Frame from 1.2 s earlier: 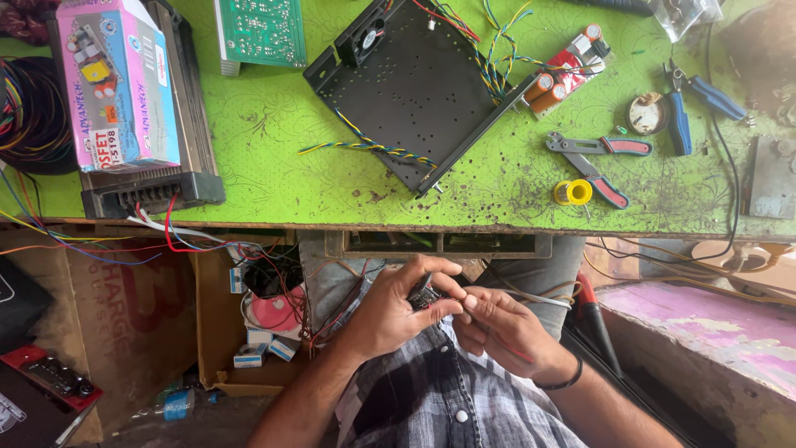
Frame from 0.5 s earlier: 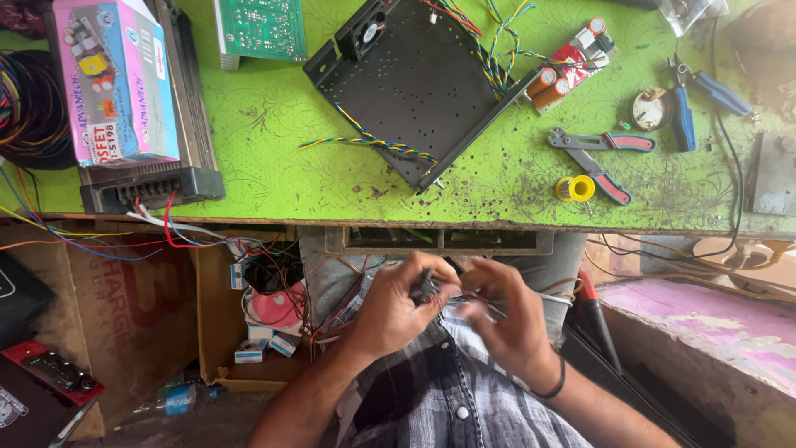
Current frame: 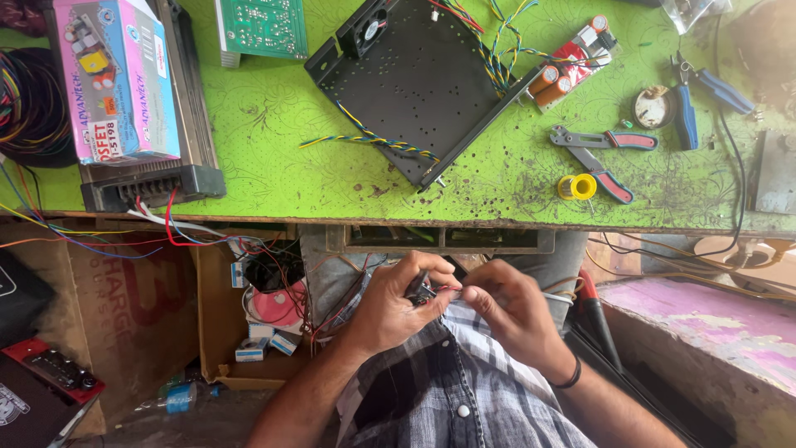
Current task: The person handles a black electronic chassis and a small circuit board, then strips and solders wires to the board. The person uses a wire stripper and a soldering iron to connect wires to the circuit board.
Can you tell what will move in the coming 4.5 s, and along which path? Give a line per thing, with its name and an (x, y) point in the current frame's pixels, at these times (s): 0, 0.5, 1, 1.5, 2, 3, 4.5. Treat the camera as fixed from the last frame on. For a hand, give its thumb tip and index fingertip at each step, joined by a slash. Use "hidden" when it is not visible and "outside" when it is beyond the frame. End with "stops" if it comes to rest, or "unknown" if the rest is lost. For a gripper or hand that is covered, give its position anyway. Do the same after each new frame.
small black component with twisted red and white wires: (420, 290) (422, 286) (418, 282) (416, 283) (421, 290) (420, 285) (485, 101)
left hand: (456, 297)/(448, 266) (460, 291)/(451, 271) (457, 282)/(442, 271) (455, 284)/(441, 272) (460, 294)/(451, 279) (459, 291)/(444, 274) (459, 83)/(462, 46)
right hand: (472, 291)/(469, 298) (472, 290)/(469, 285) (469, 301)/(470, 280) (475, 287)/(462, 282) (471, 291)/(463, 299) (483, 282)/(472, 298) (479, 119)/(476, 89)

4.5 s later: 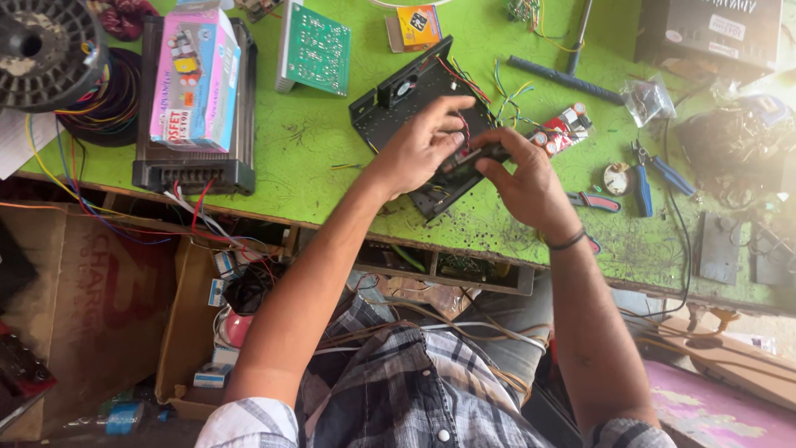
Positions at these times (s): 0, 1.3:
small black component with twisted red and white wires: (485, 153) (469, 169)
left hand: (465, 137)/(471, 109) (461, 50)/outside
right hand: (478, 166)/(479, 142) (484, 159)/(475, 165)

